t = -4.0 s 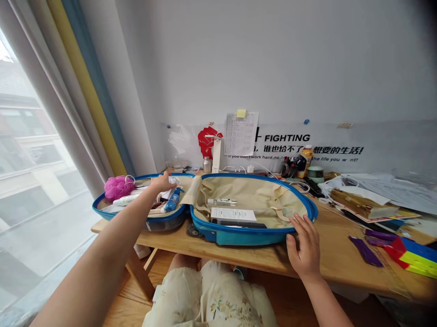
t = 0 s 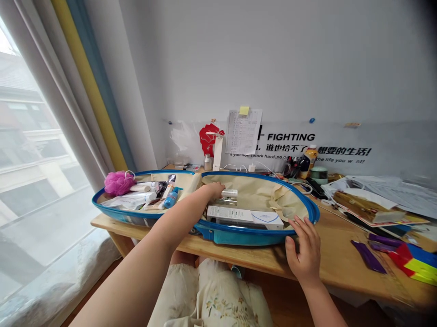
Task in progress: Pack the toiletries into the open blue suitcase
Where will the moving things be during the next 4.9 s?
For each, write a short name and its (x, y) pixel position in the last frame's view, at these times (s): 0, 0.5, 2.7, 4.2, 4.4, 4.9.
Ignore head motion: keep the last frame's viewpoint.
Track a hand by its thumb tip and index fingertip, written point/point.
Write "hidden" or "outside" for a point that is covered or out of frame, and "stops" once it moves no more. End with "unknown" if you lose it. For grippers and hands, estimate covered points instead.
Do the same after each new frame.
toothpaste tube: (141, 188) (141, 188) (144, 189) (166, 154) (212, 160) (259, 193)
left hand: (221, 199)/(224, 191) (221, 199)/(222, 194) (138, 194)/(149, 189) (168, 150)/(164, 143) (209, 155)/(207, 146) (253, 192)/(249, 183)

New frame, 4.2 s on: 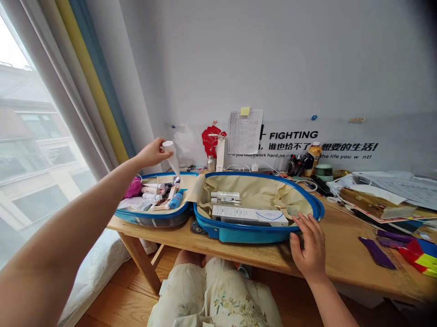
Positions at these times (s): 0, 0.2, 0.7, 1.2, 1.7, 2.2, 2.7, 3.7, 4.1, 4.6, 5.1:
toothpaste tube: (171, 156) (214, 161) (262, 192) (262, 200) stops
blue bottle: (176, 198) (176, 198) (176, 198) (176, 198) (180, 189) (184, 180) (188, 170) (258, 195) stops
left hand: (173, 153)/(168, 146) (212, 156)/(210, 148) (256, 191)/(252, 183) (251, 202)/(248, 194) (226, 176)/(229, 175) unknown

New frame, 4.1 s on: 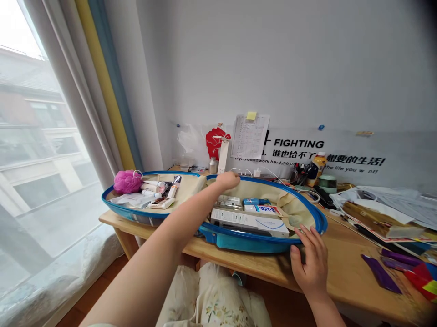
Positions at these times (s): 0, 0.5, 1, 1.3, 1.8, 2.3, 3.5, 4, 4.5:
small white tube: (154, 183) (157, 184) (160, 185) (174, 166) (229, 186) (229, 193) stops
small white bottle with bluish cap: (152, 193) (152, 193) (152, 193) (152, 193) (152, 193) (152, 193) (147, 196) (208, 181) (219, 200)
left hand: (240, 183)/(235, 181) (156, 172)/(154, 177) (166, 188)/(163, 183) (175, 171)/(177, 165) (221, 190)/(233, 186) (224, 198)/(231, 191) (150, 202)/(149, 197) (201, 183)/(202, 178) (218, 201)/(218, 196)

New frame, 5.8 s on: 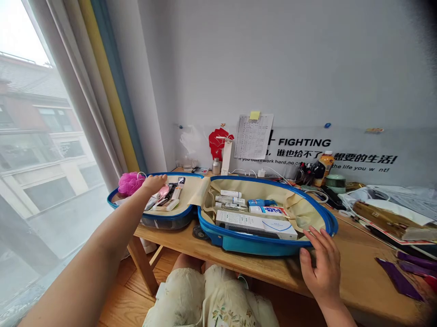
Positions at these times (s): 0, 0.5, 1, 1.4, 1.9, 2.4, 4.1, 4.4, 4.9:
beige cosmetic tube: (162, 180) (238, 196) (237, 204) (229, 204) stops
small white container: (151, 195) (151, 195) (151, 195) (151, 195) (152, 191) (220, 193) (226, 210) stops
peach and white tube: (176, 193) (176, 193) (176, 193) (176, 193) (176, 193) hidden (175, 191) (215, 176) (227, 187)
left hand: (166, 183)/(166, 180) (236, 204)/(246, 195) (232, 211)/(242, 203) (197, 180)/(200, 178) (159, 194)/(158, 190) (215, 194)/(218, 188) (185, 187)/(178, 185) (213, 179)/(211, 174) (226, 192)/(224, 187)

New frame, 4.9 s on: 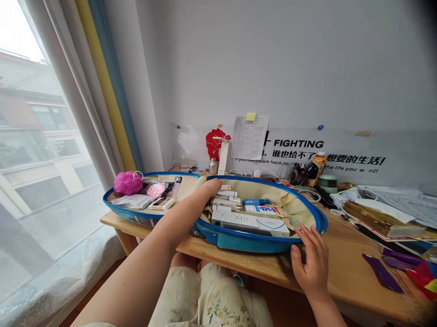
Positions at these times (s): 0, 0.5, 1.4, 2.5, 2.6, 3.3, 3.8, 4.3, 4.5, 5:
pack of cotton swabs: (163, 203) (163, 203) (164, 200) (280, 222) (278, 222) (273, 220) stops
round pink sponge: (156, 189) (156, 189) (156, 189) (156, 189) (156, 189) (156, 189) (156, 188) (252, 187) (278, 205) (246, 217)
left hand: (222, 192)/(221, 187) (218, 179)/(220, 178) (175, 197)/(163, 187) (284, 236)/(278, 219) (289, 231)/(278, 226) unknown

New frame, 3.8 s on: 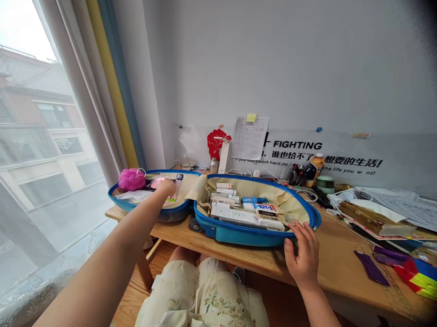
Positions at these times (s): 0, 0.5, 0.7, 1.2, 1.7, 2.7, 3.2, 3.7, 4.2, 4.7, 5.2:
round pink sponge: (159, 183) (249, 184) (273, 200) (244, 212) (237, 217) stops
small dark cosmetic item: hidden (164, 191) (164, 191) (164, 191) (164, 191) (164, 191) (164, 191) (168, 189) (173, 188) (239, 199) (238, 201)
left hand: (182, 184)/(177, 176) (237, 182)/(247, 175) (254, 197)/(261, 195) (228, 206)/(233, 208) (211, 201)/(223, 206) (139, 179)/(134, 171) (166, 194)/(163, 190) (175, 192)/(173, 188) (183, 192)/(182, 188) (245, 201)/(244, 197) (248, 197)/(245, 194)

